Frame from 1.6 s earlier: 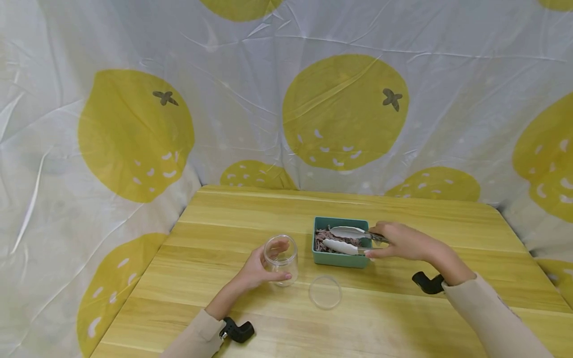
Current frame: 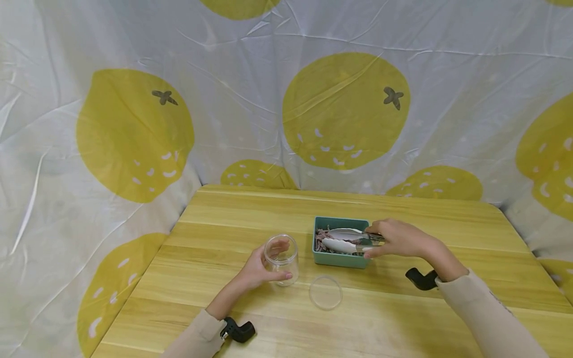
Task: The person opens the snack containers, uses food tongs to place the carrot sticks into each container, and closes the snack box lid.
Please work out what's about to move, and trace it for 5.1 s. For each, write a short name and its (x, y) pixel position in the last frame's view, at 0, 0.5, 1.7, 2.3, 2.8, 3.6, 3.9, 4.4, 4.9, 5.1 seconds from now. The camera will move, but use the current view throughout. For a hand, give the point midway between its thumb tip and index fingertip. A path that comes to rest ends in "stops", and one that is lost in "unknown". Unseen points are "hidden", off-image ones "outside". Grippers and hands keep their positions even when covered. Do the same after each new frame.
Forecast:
metal tongs with white tips: (364, 243) (363, 240) (371, 235) (372, 237) (374, 235) (367, 228) (357, 227) (335, 231) (324, 232) (321, 232)
bunch of purplish carrot sticks: hidden (323, 233) (326, 231) (327, 234) (328, 231) (315, 227) (304, 229) (283, 238) (279, 248) (278, 249)
right hand: (360, 245) (360, 243) (368, 236) (370, 240) (373, 238) (366, 231) (354, 230) (331, 233) (322, 235) (318, 236)

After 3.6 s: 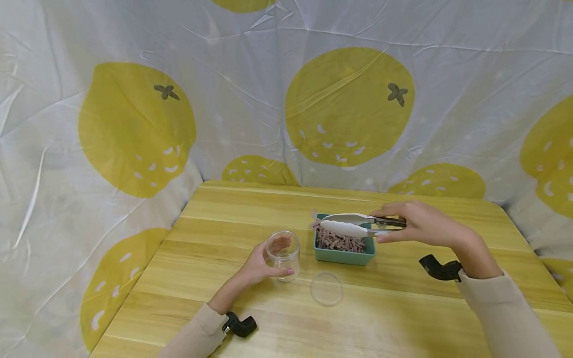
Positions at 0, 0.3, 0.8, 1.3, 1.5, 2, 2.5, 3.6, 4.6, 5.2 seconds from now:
metal tongs with white tips: (370, 226) (359, 225) (337, 228) (327, 230) (324, 229) (319, 229) (314, 232) (348, 218) (370, 234) (369, 234)
bunch of purplish carrot sticks: (317, 224) (306, 226) (285, 235) (281, 245) (279, 246) (279, 246) (275, 251) (285, 275) stops
right hand: (369, 229) (357, 228) (334, 230) (324, 232) (321, 233) (317, 237) (312, 241) (345, 220) (368, 235) (366, 237)

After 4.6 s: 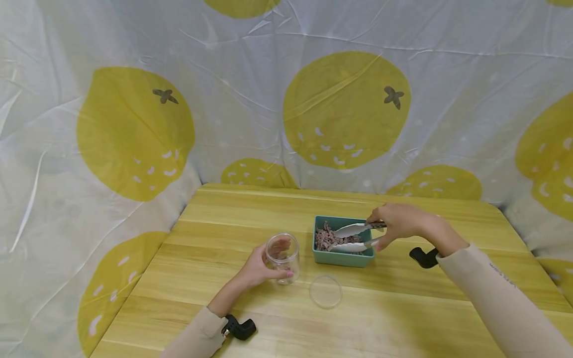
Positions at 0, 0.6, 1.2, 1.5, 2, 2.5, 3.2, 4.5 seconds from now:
metal tongs with white tips: (368, 236) (367, 235) (371, 233) (372, 230) (372, 225) (370, 219) (363, 212) (316, 227)
bunch of purplish carrot sticks: hidden hidden (334, 238) (333, 234) (332, 230) (328, 223) (318, 217) (273, 246)
right hand: (366, 237) (364, 238) (367, 236) (369, 233) (370, 228) (368, 220) (361, 214) (313, 231)

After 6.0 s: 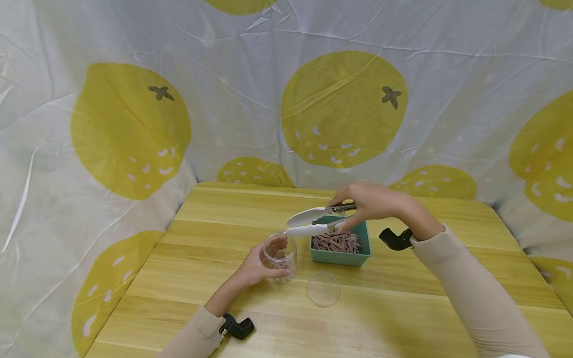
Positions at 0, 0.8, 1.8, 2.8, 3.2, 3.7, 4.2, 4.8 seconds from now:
metal tongs with white tips: (330, 218) (357, 225) (354, 233) (362, 232) (366, 231) (367, 224) (368, 218) (348, 225)
bunch of purplish carrot sticks: hidden hidden hidden (326, 234) (327, 231) (326, 223) (327, 220) (300, 227)
right hand: (328, 220) (354, 226) (351, 234) (359, 234) (363, 232) (366, 226) (366, 221) (345, 225)

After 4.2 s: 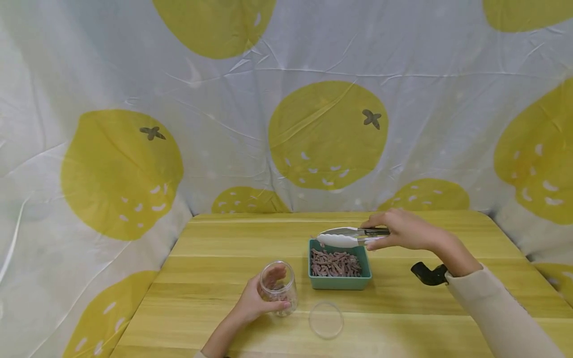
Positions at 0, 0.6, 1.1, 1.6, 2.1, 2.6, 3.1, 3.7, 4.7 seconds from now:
metal tongs with white tips: (360, 237) (339, 245) (322, 254) (316, 258) (322, 252) (352, 245) (357, 253) stops
bunch of purplish carrot sticks: (320, 242) (292, 251) (276, 267) (273, 274) hidden hidden hidden hidden hidden
right hand: (358, 239) (336, 246) (318, 258) (312, 262) (319, 253) (349, 246) (356, 253) stops

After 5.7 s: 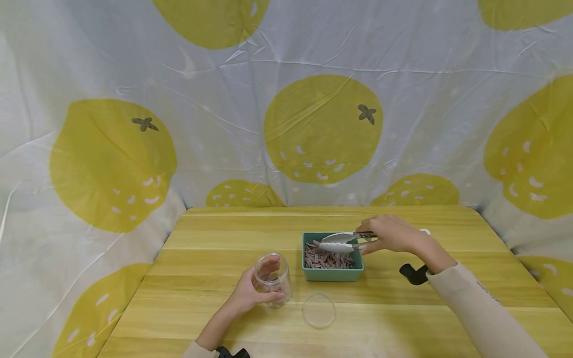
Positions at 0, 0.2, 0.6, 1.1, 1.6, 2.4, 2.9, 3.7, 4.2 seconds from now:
metal tongs with white tips: (355, 242) (357, 241) (358, 238) (361, 231) (355, 226) (319, 241) (312, 250) (316, 248) (337, 239)
bunch of purplish carrot sticks: (318, 245) (319, 244) (320, 241) (319, 234) (310, 228) (272, 252) (268, 265) hidden hidden
right hand: (353, 244) (354, 243) (356, 241) (358, 233) (353, 227) (318, 244) (308, 255) (312, 250) (333, 241)

